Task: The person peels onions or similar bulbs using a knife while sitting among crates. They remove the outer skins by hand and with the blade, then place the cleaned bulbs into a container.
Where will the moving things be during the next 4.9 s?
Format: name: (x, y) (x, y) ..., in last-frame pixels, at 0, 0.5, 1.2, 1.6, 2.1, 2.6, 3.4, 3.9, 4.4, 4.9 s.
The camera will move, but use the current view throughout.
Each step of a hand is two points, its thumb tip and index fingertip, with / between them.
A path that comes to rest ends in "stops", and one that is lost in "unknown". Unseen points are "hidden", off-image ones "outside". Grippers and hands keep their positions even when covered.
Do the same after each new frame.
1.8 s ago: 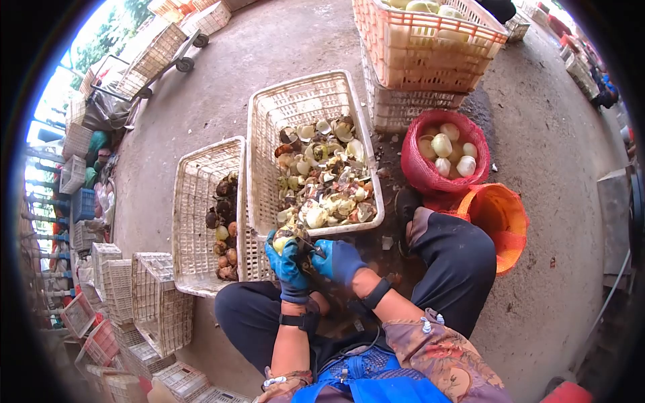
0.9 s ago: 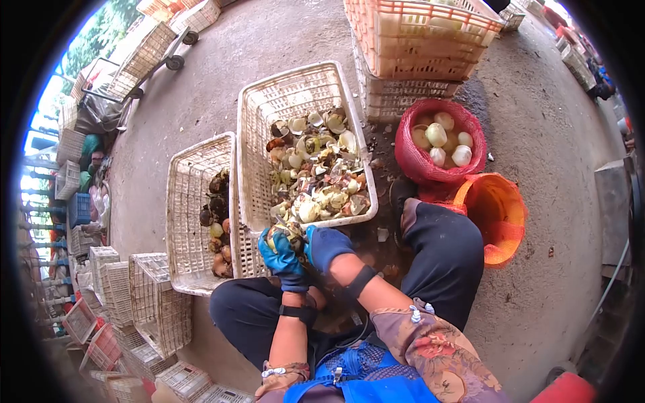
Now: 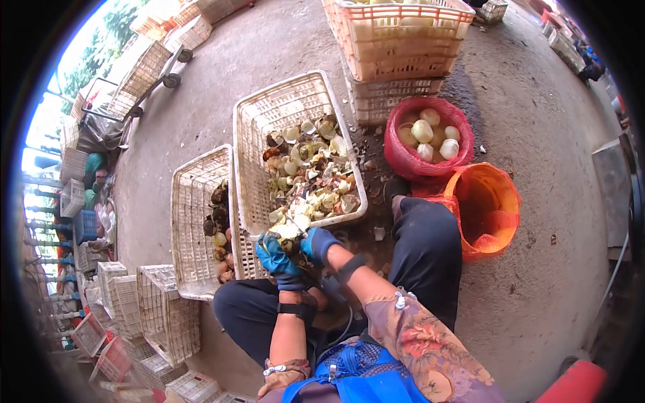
small paring knife: hidden hidden hidden (302, 198) (305, 215) (308, 232) (325, 215) (313, 205) (313, 207) (311, 200)
large pale green onion: (283, 241) (284, 240) (284, 229) (292, 229) (294, 218) (292, 230) (296, 235) stops
left hand: (271, 239)/(268, 234) (284, 239)/(281, 235) (284, 238)/(266, 215) (300, 237)/(279, 211) (299, 231)/(267, 206) (308, 238)/(280, 219) (315, 244)/(283, 225) (306, 241)/(279, 223) (302, 241)/(284, 213) (312, 241)/(286, 219)
right hand: (300, 245)/(303, 244) (291, 231)/(299, 226) (298, 211)/(297, 213) (299, 208)/(305, 209) (307, 209)/(310, 206) (324, 244)/(326, 233) (315, 222)/(316, 220) (313, 217)/(318, 216) (303, 215)/(309, 213) (302, 209)/(307, 206)

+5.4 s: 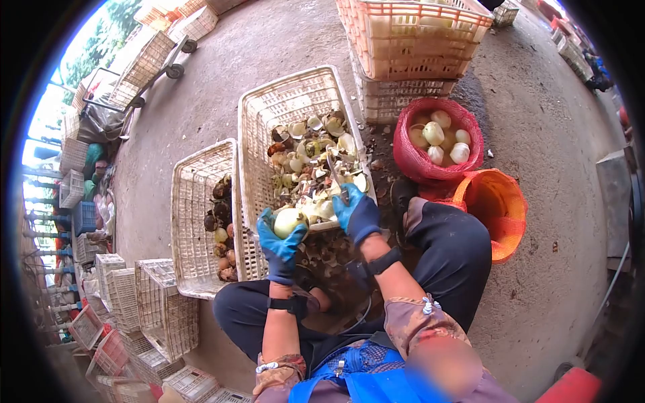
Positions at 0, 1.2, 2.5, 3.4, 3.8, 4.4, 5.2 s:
small paring knife: (336, 177) (311, 207) (301, 221) (296, 213) (319, 214) (297, 209) (307, 231)
large pale green onion: (290, 224) (296, 233) (289, 234) (287, 235) (288, 236) (290, 236) (281, 241)
left hand: (302, 226)/(272, 210) (311, 236)/(288, 222) (288, 239)/(285, 225) (292, 244)/(281, 229) (285, 246)/(278, 226) (285, 245)/(278, 223) (286, 244)/(288, 224)
right hand: (337, 197)/(344, 189) (307, 220)/(314, 217) (312, 238)/(312, 231) (298, 231)/(307, 227) (304, 219)/(307, 222) (297, 226)/(310, 225) (304, 243)/(301, 222)

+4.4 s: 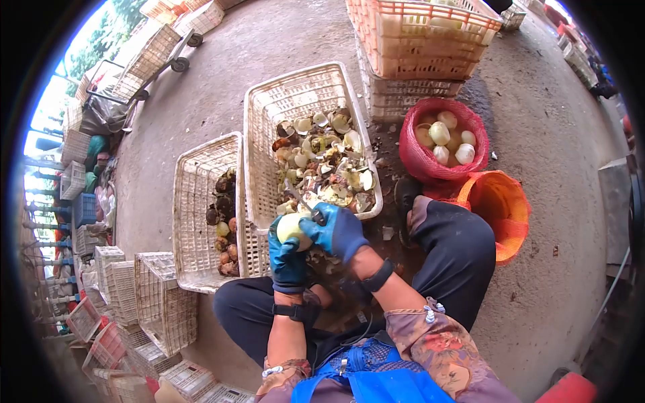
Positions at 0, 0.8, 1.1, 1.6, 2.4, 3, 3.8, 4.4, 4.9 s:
small paring knife: (303, 204) (313, 226) (338, 206) (325, 202) (305, 241) (344, 201) (464, 162) (372, 149) (312, 186)
large pale green onion: (294, 231) (285, 236) (290, 234) (301, 227) (296, 234) (318, 222) (455, 147) stops
left hand: (291, 240)/(284, 217) (291, 239)/(293, 219) (261, 235)/(282, 210) (297, 248)/(308, 216) (272, 241)/(288, 220) (309, 229)/(306, 206) (437, 146)/(438, 143) (173, 258)/(177, 254) (209, 237)/(208, 236)
right hand: (303, 221)/(316, 220) (309, 238)/(306, 217) (328, 215)/(336, 194) (312, 251)/(306, 208) (323, 247)/(322, 234) (329, 224)/(320, 209) (452, 160)/(453, 156) (377, 179)/(366, 158) (304, 196)/(311, 181)

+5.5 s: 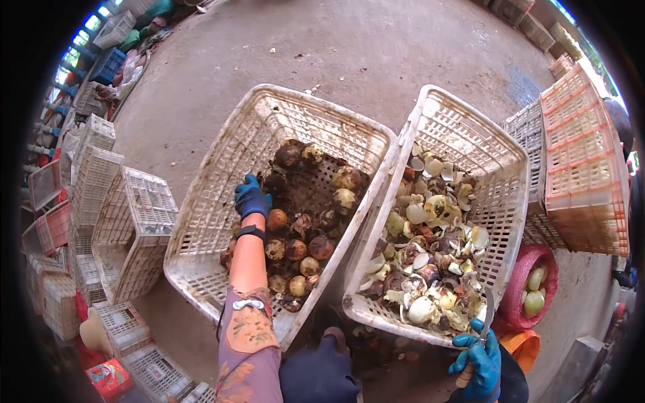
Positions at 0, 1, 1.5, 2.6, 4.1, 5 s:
small paring knife: (484, 324) outside outside (414, 378) hidden (455, 359)
dark-skinned onion: (268, 182) outside outside (412, 383) (417, 365) (438, 377)
left hand: (264, 195)/(249, 179) outside outside/(447, 384) (406, 379)/(422, 363) (412, 356)/(424, 342) (441, 379)/(442, 362)
right hand: (479, 339)/(467, 334) outside/(463, 396) outside (421, 389)/(425, 380) (431, 366)/(440, 358) (450, 375)/(458, 351)

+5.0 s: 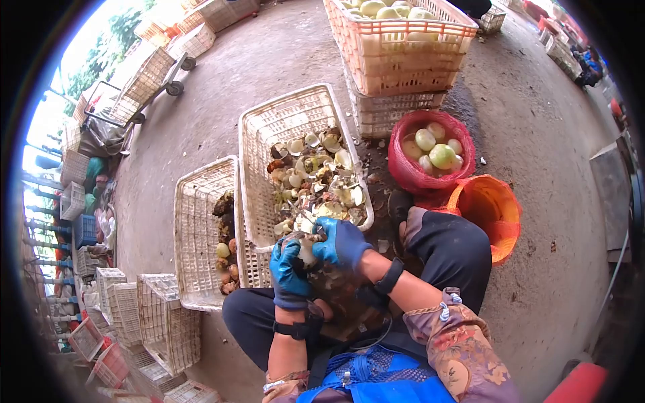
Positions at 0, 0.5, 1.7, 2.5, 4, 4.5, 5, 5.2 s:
small paring knife: (312, 232) (313, 206) (294, 255) (293, 243) (303, 226) (311, 221) (327, 201) (334, 193)
dark-skinned onion: (300, 249) (293, 244) (283, 249) (285, 250) (286, 248) (294, 249) (304, 249) (290, 240)
left hand: (292, 245)/(293, 236) (304, 250)/(279, 221) (261, 249)/(277, 234) (272, 253)/(272, 235) (277, 255)/(277, 235) (292, 252)/(284, 230) (305, 258)/(291, 232) (292, 252)/(267, 224)
right hand: (318, 245)/(319, 227) (309, 226)/(307, 216) (307, 268)/(303, 249) (310, 259)/(306, 245) (308, 242)/(298, 233) (299, 232)/(299, 229) (317, 214)/(321, 211) (323, 204)/(322, 210)

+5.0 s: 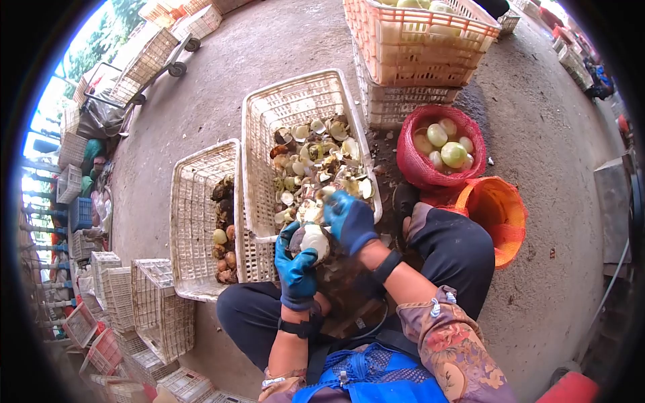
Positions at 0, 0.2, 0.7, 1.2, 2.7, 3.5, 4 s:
small paring knife: (335, 193) (343, 185) (325, 215) (324, 229) (331, 240) (350, 225) (322, 209)
dark-skinned onion: (309, 243) (296, 233) (306, 232) (312, 235) (308, 235) (313, 231) (312, 237)
left hand: (310, 253)/(296, 224) (298, 247)/(271, 215) (315, 239)/(297, 220) (316, 242)/(297, 222) (317, 238)/(297, 224) (319, 239)/(299, 221) (319, 243)/(297, 227)
right hand: (324, 206)/(328, 203) (331, 196)/(329, 202) (322, 234)/(311, 210) (326, 245)/(325, 240) (352, 250)/(356, 243) (347, 235)/(354, 232) (319, 232)/(326, 211)

